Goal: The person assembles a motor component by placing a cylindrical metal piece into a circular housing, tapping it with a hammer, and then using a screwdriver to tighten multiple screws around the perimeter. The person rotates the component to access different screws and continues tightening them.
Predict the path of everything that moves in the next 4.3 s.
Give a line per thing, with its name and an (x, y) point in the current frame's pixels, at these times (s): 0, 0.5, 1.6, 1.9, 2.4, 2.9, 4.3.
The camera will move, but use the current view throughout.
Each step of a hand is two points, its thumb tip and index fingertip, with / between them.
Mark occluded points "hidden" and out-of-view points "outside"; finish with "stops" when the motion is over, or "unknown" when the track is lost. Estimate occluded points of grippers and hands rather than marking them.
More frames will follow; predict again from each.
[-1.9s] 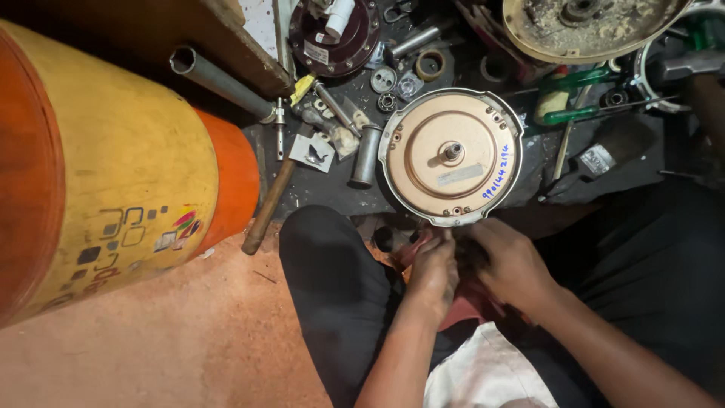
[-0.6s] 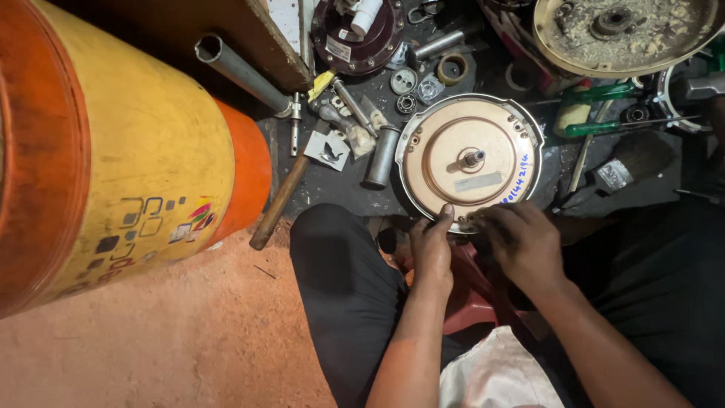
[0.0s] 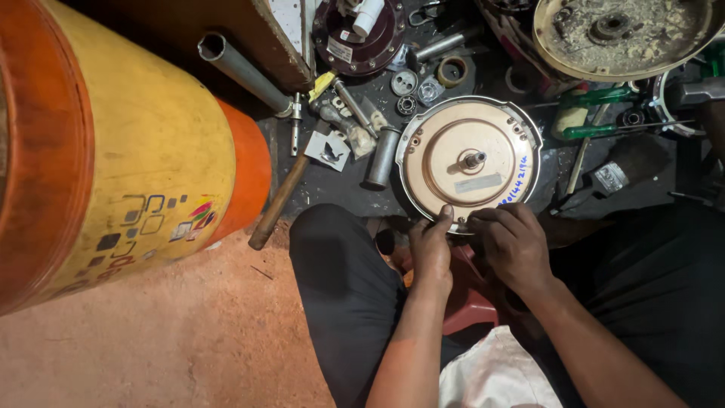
left hand: (448, 207)/(451, 207) (448, 208)/(451, 213) (442, 205)/(446, 212) (442, 204)/(445, 215) (440, 205)/(439, 212) (441, 205)/(441, 215) (433, 204)/(437, 208)
right hand: (483, 229)/(474, 222) (485, 232)/(474, 223) (468, 226)/(467, 210) (468, 226)/(467, 213) (472, 227)/(466, 208) (470, 228)/(464, 207) (460, 239)/(457, 210)

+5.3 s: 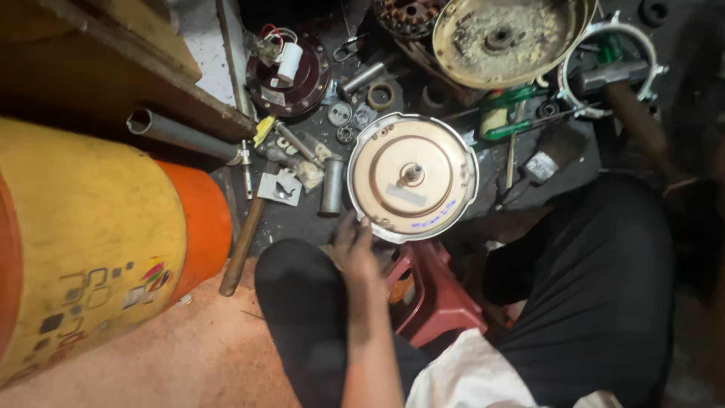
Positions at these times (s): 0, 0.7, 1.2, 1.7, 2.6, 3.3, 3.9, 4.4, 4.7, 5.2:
long green-handled screwdriver with yellow shaft: (489, 104) (489, 104) (489, 104) (489, 104) (489, 104) (489, 104) (489, 104) (510, 110) (541, 111) (554, 210)
left hand: (365, 218)/(358, 208) (400, 227)/(393, 222) (414, 223)/(411, 220) (417, 221)/(415, 218) (419, 221)/(417, 218) (419, 221)/(416, 216) (400, 222)/(390, 220) (407, 237)/(363, 215) (408, 227)/(369, 208) (402, 222)/(389, 209)
right hand: (668, 96)/(681, 87) (605, 78)/(613, 66) (525, 194)/(528, 179) (459, 213)/(456, 207) (461, 217)/(447, 203) (455, 211)/(440, 202) (509, 107)/(529, 78) (529, 112)/(544, 84) (591, 119)/(617, 95) (586, 204)/(622, 162)

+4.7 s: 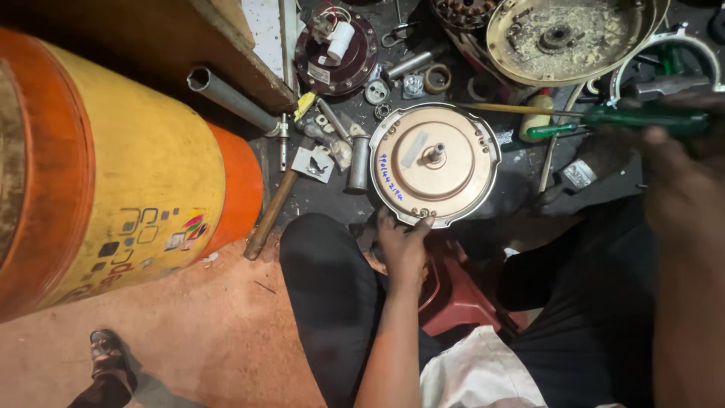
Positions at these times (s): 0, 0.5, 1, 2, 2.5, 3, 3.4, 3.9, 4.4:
long green-handled screwdriver with yellow shaft: (589, 114) (596, 205) (527, 221) (479, 218) (484, 219) (488, 211) (482, 203) (478, 198) (478, 195)
left hand: (430, 221)/(393, 198) (424, 215)/(413, 201) (426, 217)/(412, 201) (413, 210)/(412, 198) (436, 215)/(424, 200) stops
right hand: (640, 130)/(672, 109) (624, 211)/(670, 172) (571, 221)/(615, 184) (472, 232)/(472, 186) (492, 237)/(507, 173) (477, 227)/(511, 163) (471, 208)/(489, 144) (473, 203)/(486, 139) (473, 201)/(489, 126)

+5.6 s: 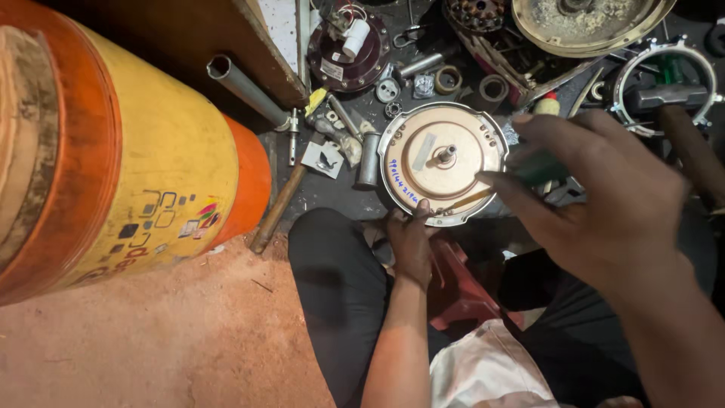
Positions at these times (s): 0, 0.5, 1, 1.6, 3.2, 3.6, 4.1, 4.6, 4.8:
round beige fan motor housing with blue writing: (442, 163) (442, 164) (443, 166) (443, 166) (455, 178) (456, 179) (449, 169) stops
long green-handled screwdriver with yellow shaft: (505, 182) (505, 194) (526, 222) (492, 246) (599, 222) (578, 245) (560, 243) (556, 237) (556, 237)
left hand: (425, 202)/(419, 194) (425, 202)/(425, 198) (430, 203)/(432, 199) (432, 207)/(429, 201) (459, 230)/(447, 220) (435, 211)/(435, 216) (436, 201)/(430, 196) stops
right hand: (497, 177)/(520, 114) (511, 194)/(523, 151) (521, 255)/(534, 258) (538, 318)/(556, 304) (690, 234)/(668, 241) (681, 277)/(666, 293) (708, 263)/(659, 286) (696, 233)/(647, 273) (692, 229)/(644, 274)

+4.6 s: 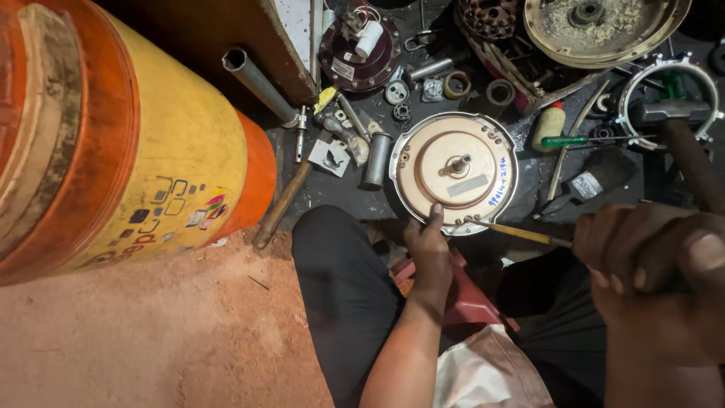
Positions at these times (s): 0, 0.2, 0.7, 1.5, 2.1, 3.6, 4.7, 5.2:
long green-handled screwdriver with yellow shaft: (561, 243) (560, 242) (575, 217) (564, 208) (556, 212) (552, 207) hidden (514, 281)
left hand: (438, 205)/(436, 198) (438, 204)/(436, 197) (437, 204)/(438, 199) (440, 205)/(439, 201) (440, 205)/(439, 200) (440, 207)/(440, 202) (457, 172)/(463, 147) (476, 171)/(447, 155)
right hand: (700, 243)/(649, 281) (696, 238)/(646, 282) (692, 194)/(649, 183) (575, 210)/(638, 142) (556, 219)/(598, 175) (684, 167)/(618, 216) (546, 249)/(539, 269) (529, 240)/(526, 266)

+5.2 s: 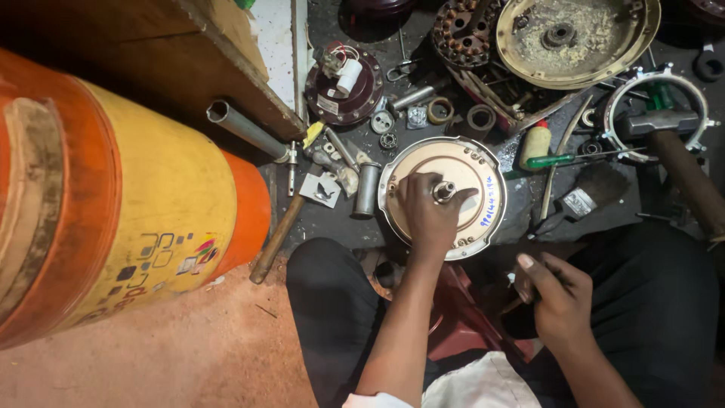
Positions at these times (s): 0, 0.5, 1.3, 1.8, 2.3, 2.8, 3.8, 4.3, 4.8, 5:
left hand: (469, 191)/(439, 177) (459, 189)/(452, 174) (453, 192)/(448, 182) (459, 189)/(456, 164) (453, 189)/(455, 173) (448, 191)/(454, 174) (460, 190)/(452, 164) (455, 189)/(455, 167) (452, 191)/(446, 177) (473, 191)/(442, 181)
right hand: (527, 259)/(527, 286) (524, 258)/(523, 284) (518, 257)/(517, 279) (515, 256)/(514, 280) stops

